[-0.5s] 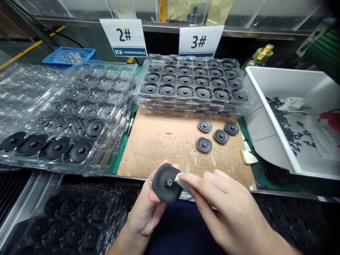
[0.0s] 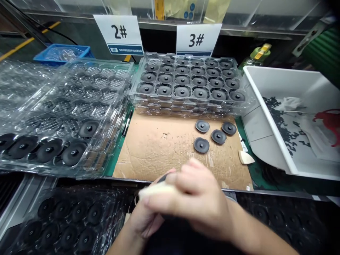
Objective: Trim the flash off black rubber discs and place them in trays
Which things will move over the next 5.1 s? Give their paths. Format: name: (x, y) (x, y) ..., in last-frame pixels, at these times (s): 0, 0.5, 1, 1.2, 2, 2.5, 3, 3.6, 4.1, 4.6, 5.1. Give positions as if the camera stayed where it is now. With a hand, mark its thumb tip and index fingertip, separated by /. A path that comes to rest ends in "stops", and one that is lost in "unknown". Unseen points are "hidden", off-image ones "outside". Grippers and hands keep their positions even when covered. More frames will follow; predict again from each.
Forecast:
black rubber disc: (165, 181) (173, 165) (173, 132) (172, 126) (157, 148) (202, 200) (256, 212) (271, 215) (254, 194) (241, 196) (235, 195)
cream wedge-shaped sponge: (155, 191) (172, 158) (174, 159) (174, 160) (184, 158) (179, 159) stops
left hand: (165, 191)/(172, 170) (160, 164)/(175, 152) (161, 130)/(172, 125) (163, 124)/(170, 122) (151, 151)/(154, 137) (200, 223)/(194, 167) (253, 237)/(243, 169) (282, 253)/(257, 168) (251, 216)/(259, 171) (236, 215)/(269, 196) (232, 213)/(251, 186)
right hand: (169, 198)/(150, 198) (179, 160)/(172, 153) (179, 154)/(176, 156) (179, 153)/(172, 149) (185, 154)/(177, 147) (211, 170)/(203, 159) (270, 222)/(259, 205) (285, 232)/(282, 227) (272, 211)/(270, 207) (253, 208)/(253, 209) (249, 208)/(255, 213)

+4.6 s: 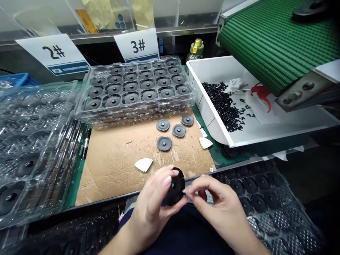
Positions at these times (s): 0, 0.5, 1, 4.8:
black rubber disc: (313, 8) (313, 8) (313, 8) outside
left hand: (179, 203)/(167, 183) (176, 203)/(157, 178) (177, 200)/(160, 173) unknown
right hand: (188, 192)/(187, 193) (186, 193)/(189, 197) (187, 190)/(189, 195) outside

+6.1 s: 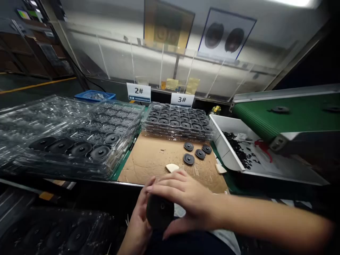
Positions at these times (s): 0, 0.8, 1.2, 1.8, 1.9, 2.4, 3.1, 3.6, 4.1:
cream wedge-shaped sponge: (172, 168) (172, 168) (172, 167) (170, 145) (174, 148) (182, 176) (181, 163) (192, 162) (170, 160)
black rubber disc: (160, 208) (154, 157) (157, 151) (167, 156) (169, 158) (171, 158) (177, 164) (183, 164) (180, 176)
left hand: (152, 209)/(152, 179) (148, 156)/(153, 153) (152, 151)/(154, 149) (163, 153)/(164, 152) (166, 155)/(165, 154) (167, 156)/(167, 154) (179, 163)/(175, 159) (182, 163)/(180, 157) (178, 166)/(184, 170)

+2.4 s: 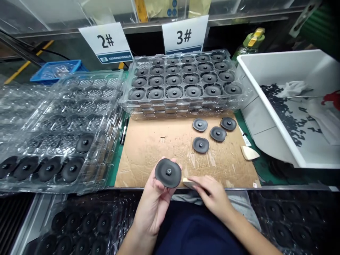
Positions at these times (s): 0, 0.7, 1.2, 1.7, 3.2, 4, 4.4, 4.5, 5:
cream wedge-shaped sponge: (190, 183) (181, 212) (206, 202) (154, 221) (130, 218) (214, 190) (236, 204) (249, 191) (210, 184)
black rubber disc: (168, 172) (176, 193) (188, 200) (181, 229) hidden (207, 180) (213, 186) (215, 188) (203, 192)
left hand: (158, 178)/(163, 160) (178, 200)/(174, 172) (183, 212)/(181, 174) (177, 206)/(190, 203) unknown
right hand: (198, 180)/(191, 174) (188, 210)/(170, 198) (213, 207)/(194, 196) (180, 205)/(162, 204) (153, 205)/(137, 203) (241, 211)/(221, 190) (256, 213)/(234, 199) (266, 199)/(244, 190) (217, 184)/(210, 174)

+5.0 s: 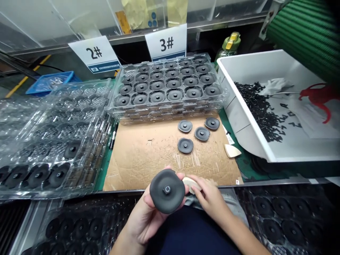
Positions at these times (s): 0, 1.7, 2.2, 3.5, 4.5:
cream wedge-shaped sponge: (191, 184) (124, 201) (185, 168) (185, 157) (112, 193)
black rubber disc: (167, 191) (135, 193) (151, 193) (168, 187) hidden
left hand: (150, 196)/(168, 170) (123, 202)/(140, 172) (133, 202)/(152, 172) (152, 192)/(165, 169) unknown
right hand: (198, 183)/(191, 174) (131, 215)/(116, 201) (188, 169)/(179, 159) (191, 162)/(180, 155) (111, 199)/(99, 187)

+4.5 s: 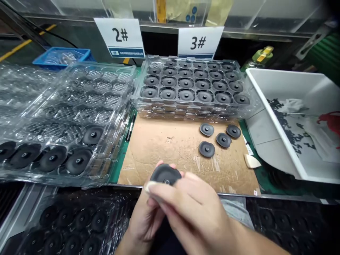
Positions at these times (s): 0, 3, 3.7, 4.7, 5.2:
cream wedge-shaped sponge: (151, 189) (180, 158) stops
right hand: (172, 197)/(157, 182) (180, 196)/(182, 193) (179, 180)/(179, 175) unknown

